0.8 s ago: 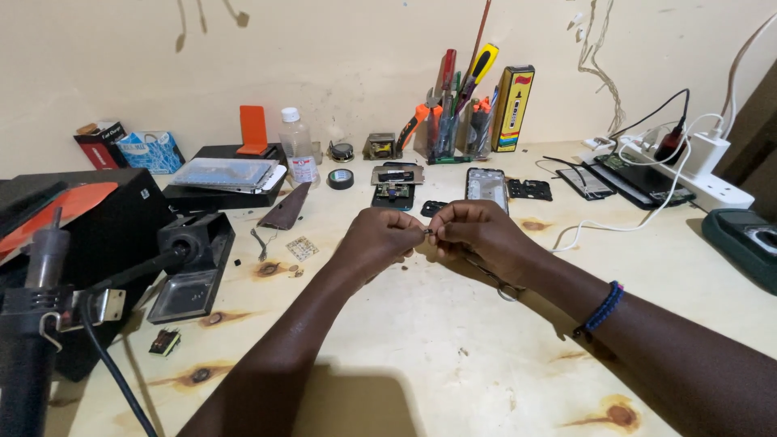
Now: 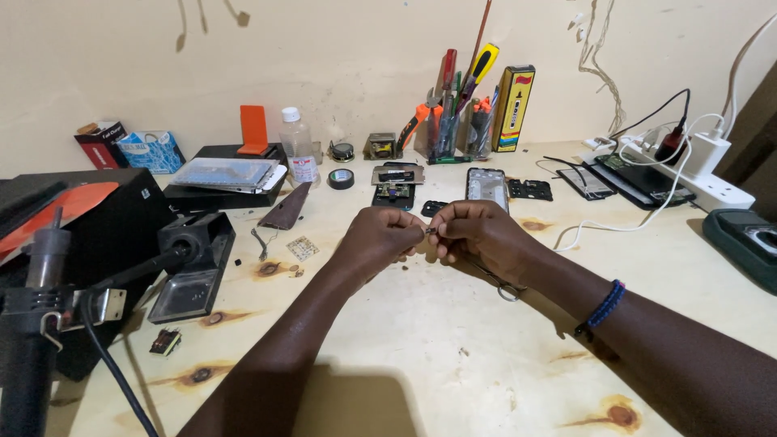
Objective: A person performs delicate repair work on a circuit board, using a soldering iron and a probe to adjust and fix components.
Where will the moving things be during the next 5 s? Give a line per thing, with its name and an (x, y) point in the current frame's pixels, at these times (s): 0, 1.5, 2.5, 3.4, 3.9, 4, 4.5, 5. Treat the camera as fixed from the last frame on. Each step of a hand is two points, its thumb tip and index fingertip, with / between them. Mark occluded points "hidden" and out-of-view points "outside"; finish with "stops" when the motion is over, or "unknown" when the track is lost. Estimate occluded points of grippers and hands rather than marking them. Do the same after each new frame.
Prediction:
tiny metal phone component: (430, 231) (431, 232) (424, 227) (424, 212) (421, 218) (421, 217) (426, 219) (405, 233)
left hand: (429, 234)/(423, 234) (425, 238)/(428, 236) (417, 233)/(419, 232) (416, 204)/(426, 224) (414, 204)/(418, 216) (415, 207)/(419, 217) (422, 213)/(426, 216) (410, 249)/(405, 261)
right hand: (440, 229)/(430, 229) (435, 235)/(435, 235) (438, 225)/(428, 227) (439, 213)/(433, 210) (437, 220)/(429, 219) (437, 218)/(429, 220) (434, 216)/(430, 222) (463, 193)/(456, 201)

